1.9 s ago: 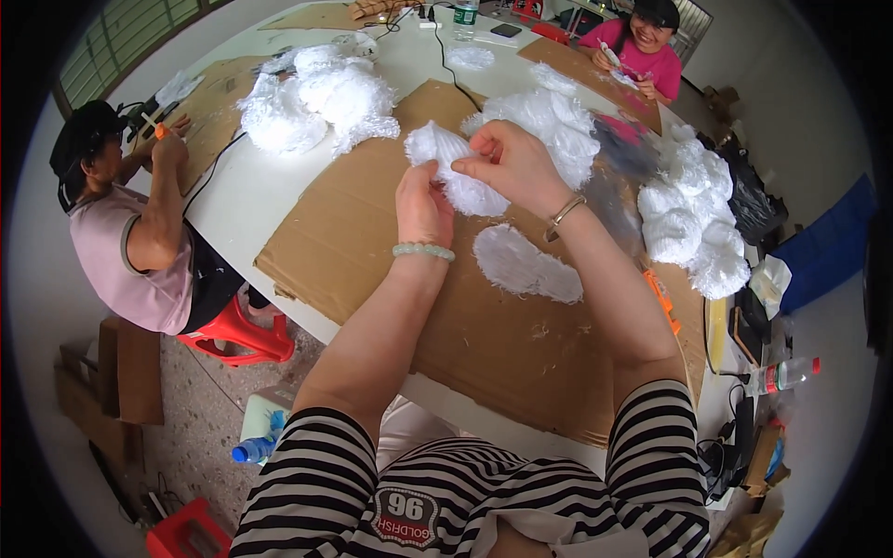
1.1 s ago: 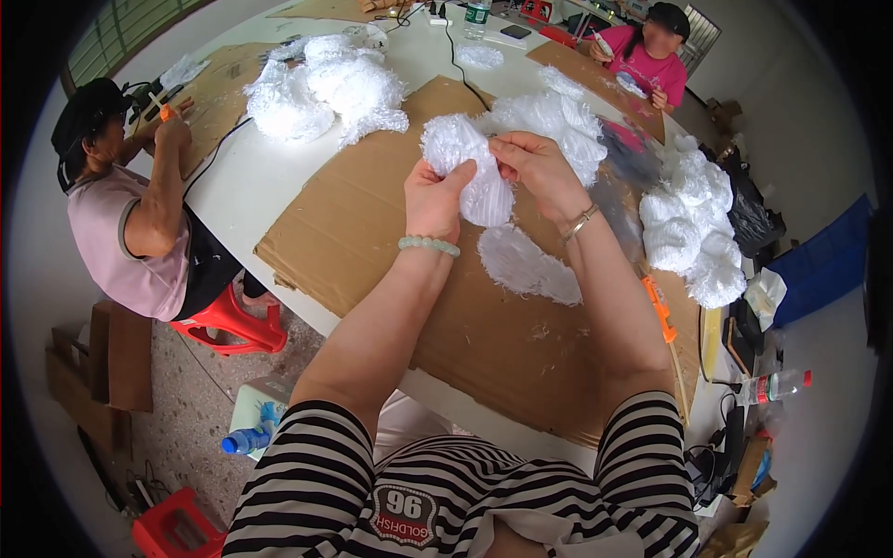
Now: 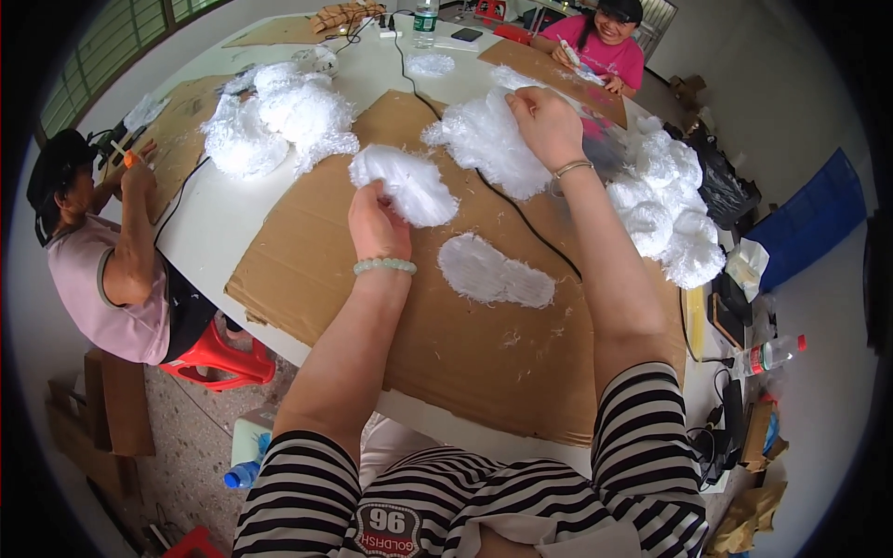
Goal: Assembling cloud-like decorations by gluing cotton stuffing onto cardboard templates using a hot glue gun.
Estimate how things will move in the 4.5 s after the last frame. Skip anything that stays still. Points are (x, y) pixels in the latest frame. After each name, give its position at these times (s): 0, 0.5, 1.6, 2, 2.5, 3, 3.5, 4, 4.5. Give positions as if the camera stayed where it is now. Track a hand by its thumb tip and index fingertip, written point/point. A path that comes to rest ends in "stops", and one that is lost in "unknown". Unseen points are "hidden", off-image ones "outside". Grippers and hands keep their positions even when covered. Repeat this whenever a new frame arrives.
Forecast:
stack of white frayed fabric cutouts: (405, 184) (425, 179) (398, 195) (406, 188) (416, 180) (395, 181) (406, 194) (414, 184) (422, 180)
thin white fabric piece: hidden hidden (606, 87) (500, 123) hidden hidden hidden hidden hidden
thin white fabric piece: hidden hidden hidden hidden hidden (520, 95) (579, 84) hidden hidden
left hand: (376, 180)/(384, 176) (398, 177)/(401, 175) (377, 178)/(376, 176) (382, 173)/(383, 173) (399, 174)/(400, 164) (378, 180)/(375, 178) (381, 176)/(383, 175) (394, 169)/(400, 166) (405, 172)/(407, 165)
right hand: (508, 104)/(513, 104) (431, 159)/(436, 158) (620, 75)/(613, 76) (501, 110)/(512, 109) (429, 158)/(429, 158) (545, 94)/(539, 93) (584, 74)/(578, 75) (434, 155)/(441, 146) (447, 154)/(444, 154)

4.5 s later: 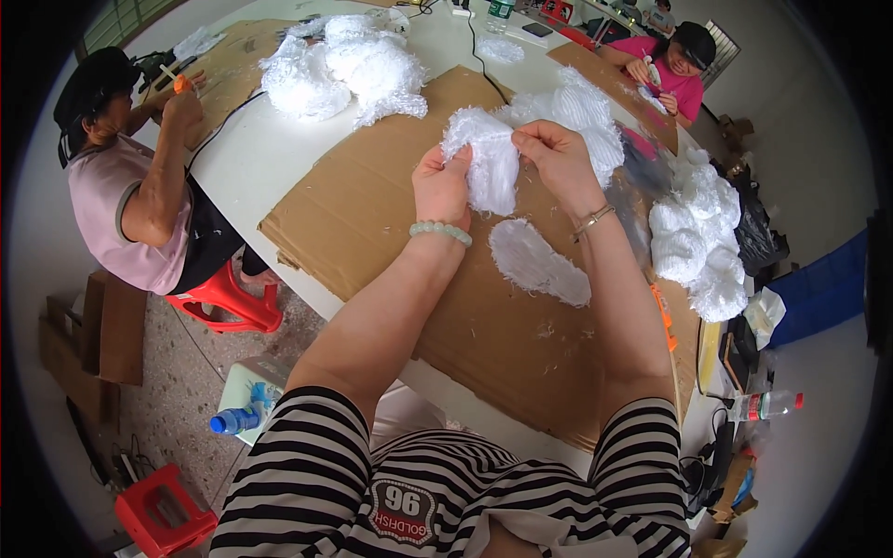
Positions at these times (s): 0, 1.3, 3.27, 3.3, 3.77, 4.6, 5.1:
stack of white frayed fabric cutouts: (483, 158) (481, 163) (460, 162) (461, 162) (502, 158) (570, 113) (560, 114)
left hand: (467, 146)/(471, 140) (463, 144)/(464, 145) (448, 148)/(469, 140) (451, 147)/(473, 140) (473, 132)/(485, 124) (561, 73)/(548, 52) (479, 91)/(474, 81)
right hand: (513, 137)/(510, 137) (502, 130)/(512, 125) (569, 105)/(575, 105) (553, 117)/(558, 120) (531, 180)/(532, 181) (613, 125)/(621, 118) (589, 143)/(609, 107)

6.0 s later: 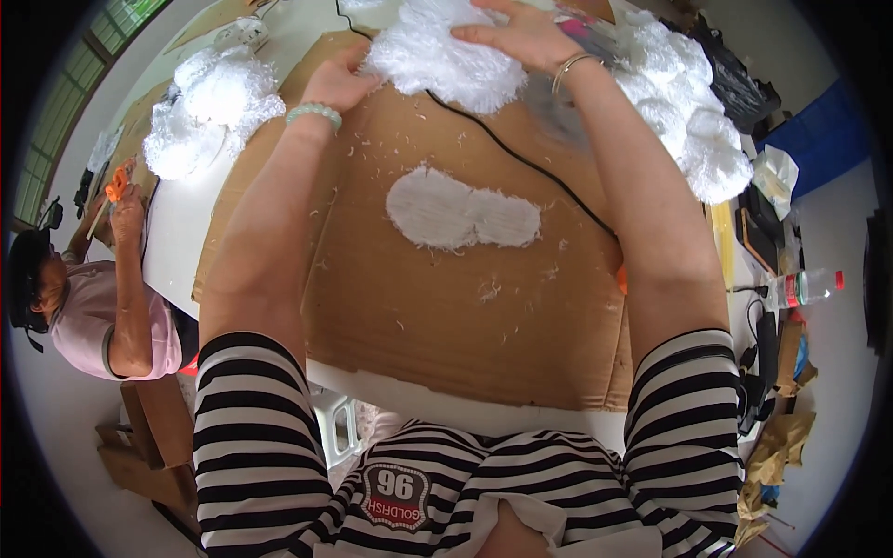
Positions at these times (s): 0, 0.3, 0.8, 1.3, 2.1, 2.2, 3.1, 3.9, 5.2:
flat white frayed fabric cutout: (460, 212) (460, 212) (473, 208) (468, 228) (486, 321) (478, 315) (485, 304) stops
left hand: (378, 74)/(363, 56) (355, 107)/(345, 102) (398, 226)/(417, 216) (401, 240)/(409, 233) (402, 324)/(402, 315) (398, 292)/(398, 287) (441, 294)/(419, 272) (427, 291)/(425, 269) (436, 286)/(441, 268)
right hand: (468, 32)/(475, 9) (574, 21)/(579, 31) (549, 224)/(547, 219) (549, 233)/(554, 236) (572, 340)/(576, 321) (562, 339)/(562, 323) (555, 341)/(567, 320) (554, 339)/(566, 321) (588, 310)/(585, 305)

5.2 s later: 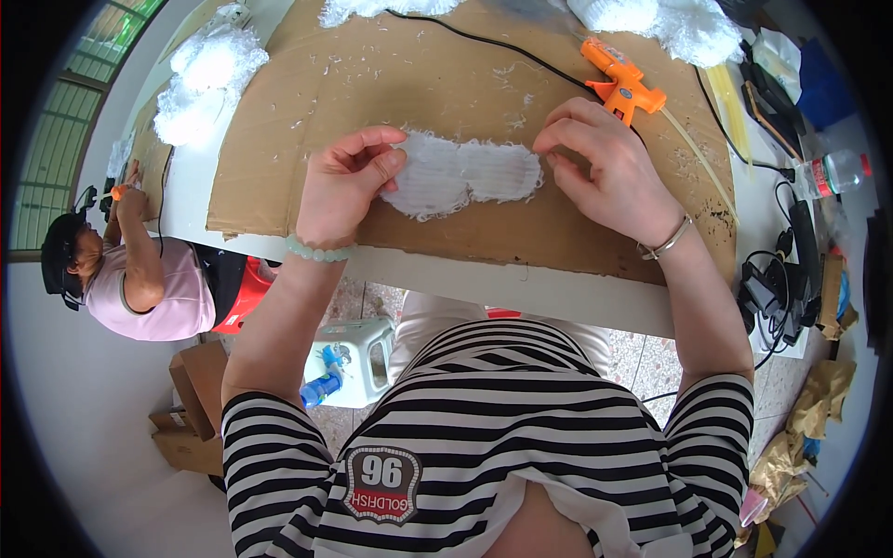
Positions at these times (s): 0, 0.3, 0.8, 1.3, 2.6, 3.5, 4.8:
left hand: (399, 156)/(402, 139) (400, 158)/(401, 143) (405, 172)/(399, 154) (404, 171)/(396, 152) (409, 127)/(405, 103) (402, 174)/(399, 158) (405, 174)/(400, 157)
right hand: (563, 157)/(553, 147) (547, 176)/(528, 166) (547, 182)/(526, 172) (548, 184)/(525, 173) (549, 181)/(523, 170) (550, 183)/(525, 171) (444, 130)/(452, 127)

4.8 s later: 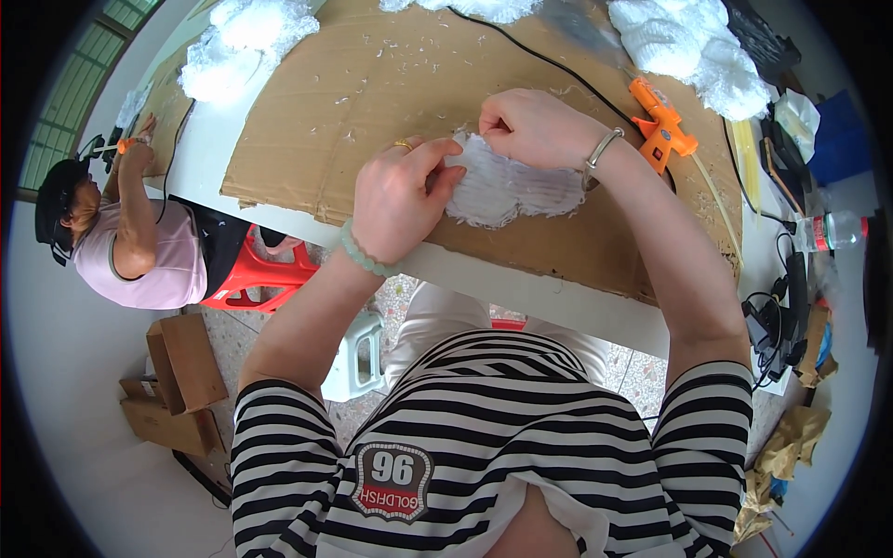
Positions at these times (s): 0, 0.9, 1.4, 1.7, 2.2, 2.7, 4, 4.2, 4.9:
left hand: (454, 172)/(455, 153) (455, 166)/(453, 154) (455, 165)/(454, 153) (455, 166)/(454, 153) (453, 167)/(453, 153) (449, 168)/(450, 151) (451, 178)/(454, 152) (449, 176)/(451, 149) (501, 262)/(505, 213)
right hand: (497, 136)/(503, 135) (529, 224)/(522, 199) (513, 240)/(513, 230) (491, 229)/(489, 217) (544, 208)/(525, 198) (598, 185)/(584, 170) (562, 212)/(556, 186) (562, 210)/(555, 185) (610, 181)/(598, 168)

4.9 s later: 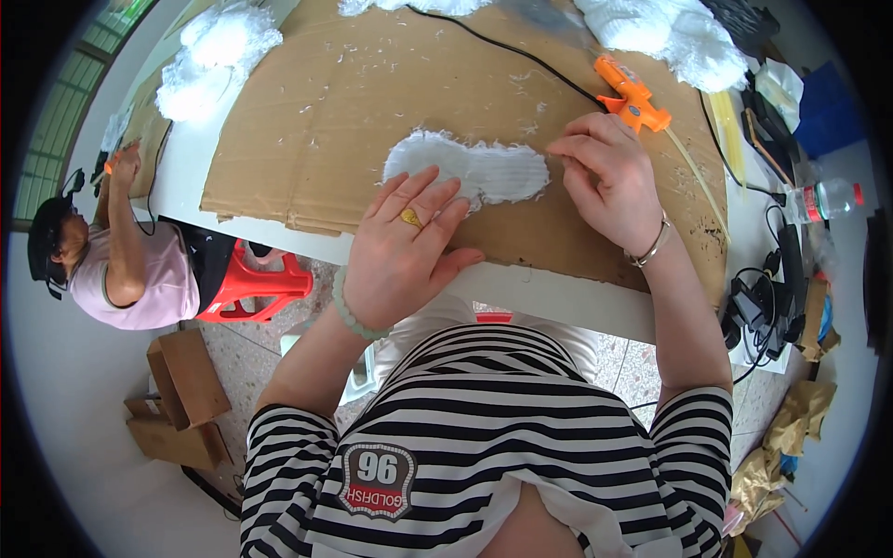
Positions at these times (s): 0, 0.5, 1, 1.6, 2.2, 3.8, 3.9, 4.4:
left hand: (467, 255)/(464, 205) (478, 247)/(472, 196) (475, 249)/(477, 198) (468, 244)/(475, 190) (463, 241)/(474, 189) (352, 286)/(348, 272) (355, 270)/(353, 257) (371, 225)/(373, 222)
right hand: (576, 162)/(560, 149) (573, 177)/(554, 167) (652, 223)/(631, 197) (571, 385)/(585, 363) (566, 400)/(570, 388) (547, 314)/(546, 296) (552, 321)/(549, 303) (630, 400)/(618, 382)

